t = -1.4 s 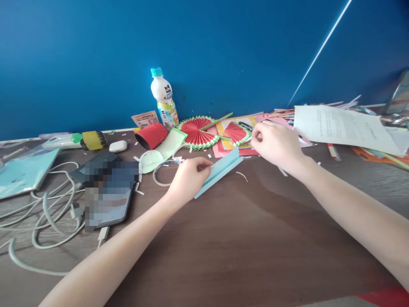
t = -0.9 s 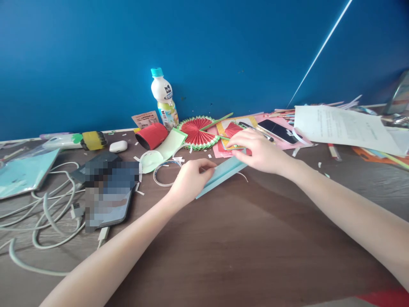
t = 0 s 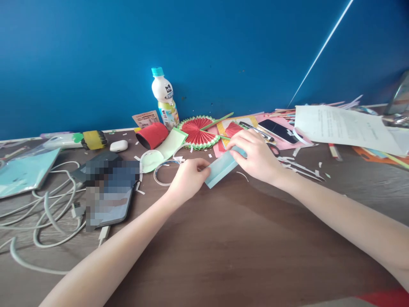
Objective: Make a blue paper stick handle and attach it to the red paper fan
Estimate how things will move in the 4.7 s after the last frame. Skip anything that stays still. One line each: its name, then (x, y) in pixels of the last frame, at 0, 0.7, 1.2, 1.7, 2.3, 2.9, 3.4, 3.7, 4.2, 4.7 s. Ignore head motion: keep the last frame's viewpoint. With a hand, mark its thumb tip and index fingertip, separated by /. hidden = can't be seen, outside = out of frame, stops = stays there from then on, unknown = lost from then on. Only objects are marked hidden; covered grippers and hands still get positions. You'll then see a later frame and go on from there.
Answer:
folded light blue paper strip: (224, 167) (222, 175) (221, 175) (222, 175) (226, 165) (224, 174) stops
left hand: (209, 171)/(213, 174) (213, 173)/(222, 171) (213, 174)/(224, 171) (213, 174)/(223, 172) (209, 171)/(215, 172) (218, 171)/(219, 173) (213, 169)/(214, 172) (210, 168)/(212, 166) (213, 169)/(216, 171) (214, 170)/(217, 173)
right hand: (233, 150)/(228, 153) (221, 164)/(222, 170) (221, 166)/(222, 171) (224, 165)/(223, 170) (252, 132)/(253, 140) (223, 166)/(221, 166) (223, 168)/(222, 173) (223, 169)/(223, 172) (222, 170)/(221, 175) (223, 171)/(222, 176)

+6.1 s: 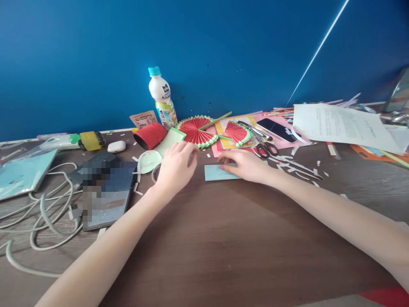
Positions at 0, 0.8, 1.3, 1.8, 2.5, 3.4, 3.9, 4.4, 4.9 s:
left hand: (196, 157)/(199, 157) (204, 178)/(205, 176) (207, 182)/(209, 180) (211, 186)/(209, 186) (209, 187)/(207, 188) (205, 186)/(209, 190) (203, 181)/(206, 187) (208, 184)/(207, 187) (202, 178)/(206, 183)
right hand: (221, 167)/(219, 164) (229, 171)/(227, 171) (234, 177)/(231, 175) (237, 179)/(237, 181) (235, 181)/(239, 179) (241, 178)/(240, 182) (241, 175)/(240, 178) (241, 178)/(239, 178) (239, 171)/(239, 173)

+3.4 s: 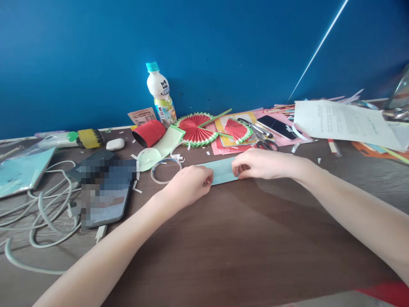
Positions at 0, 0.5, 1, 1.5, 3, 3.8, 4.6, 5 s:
left hand: (204, 184)/(209, 188) (202, 179)/(206, 185) (207, 182)/(207, 185) (201, 176)/(205, 181) (202, 175)/(206, 179) (204, 175)/(205, 180) (207, 170)/(208, 175) (205, 170)/(206, 174)
right hand: (241, 175)/(239, 180) (241, 172)/(239, 176) (241, 176)/(238, 176) (239, 168)/(238, 171) (235, 165)/(237, 169) (228, 170)/(223, 173) (227, 169)/(225, 172) (228, 167)/(229, 169)

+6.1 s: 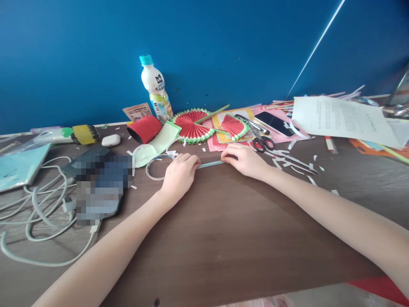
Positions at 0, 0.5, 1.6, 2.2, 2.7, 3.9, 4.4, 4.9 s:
folded light blue paper strip: (211, 164) (212, 164) (215, 164) (214, 152) (216, 154) (206, 151) (182, 127) (210, 161)
left hand: (196, 164)/(198, 169) (197, 164)/(198, 170) (188, 166)/(194, 171) (191, 162)/(192, 165) (192, 163)/(193, 166) (190, 159)/(191, 169) (176, 142)/(181, 147) (196, 165)/(197, 171)
right hand: (223, 159)/(224, 164) (224, 160)/(226, 163) (243, 157)/(246, 158) (237, 136)/(236, 143) (229, 151)/(232, 154) (229, 146)/(226, 156) (252, 141)/(256, 147) (222, 154)/(224, 162)

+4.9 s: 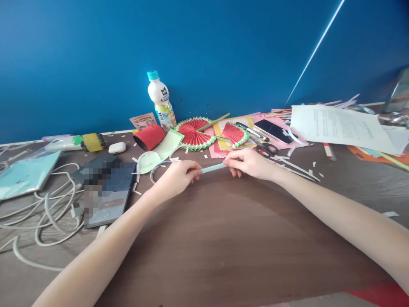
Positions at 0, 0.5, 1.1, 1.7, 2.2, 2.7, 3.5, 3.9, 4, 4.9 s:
folded light blue paper strip: (213, 168) (194, 137) (191, 142) stops
small red paper fan with green rim: (234, 134) (234, 134) (234, 134) (230, 129) (228, 129) (230, 128) (231, 127) (230, 126) (230, 126) hidden
left hand: (199, 171)/(200, 177) (178, 157)/(185, 148) (183, 166)/(188, 154) (183, 167)/(188, 156) (183, 167)/(189, 158) stops
right hand: (224, 161)/(226, 168) (241, 144)/(235, 144) (241, 147)/(237, 149) (241, 142)/(238, 145) (237, 138)/(236, 143) (242, 139)/(239, 138) (243, 137)/(241, 143) (245, 135)/(243, 139) (245, 136)/(244, 139) (246, 126)/(248, 126)

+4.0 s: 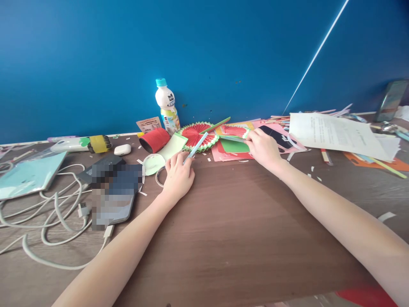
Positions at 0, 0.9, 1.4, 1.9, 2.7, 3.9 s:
light blue square paper sheet: (234, 138) (236, 132) (237, 136) (237, 137) (222, 138) (227, 128)
left hand: (189, 169)/(194, 161) (189, 169)/(195, 162) (190, 169)/(195, 161) (190, 168)/(195, 158) (189, 165)/(190, 156) (188, 169)/(194, 170)
right hand: (248, 140)/(246, 143) (249, 130)/(251, 131) (246, 136)/(252, 137) (246, 137)/(252, 141) (242, 141)/(233, 138) (260, 126)/(245, 115)

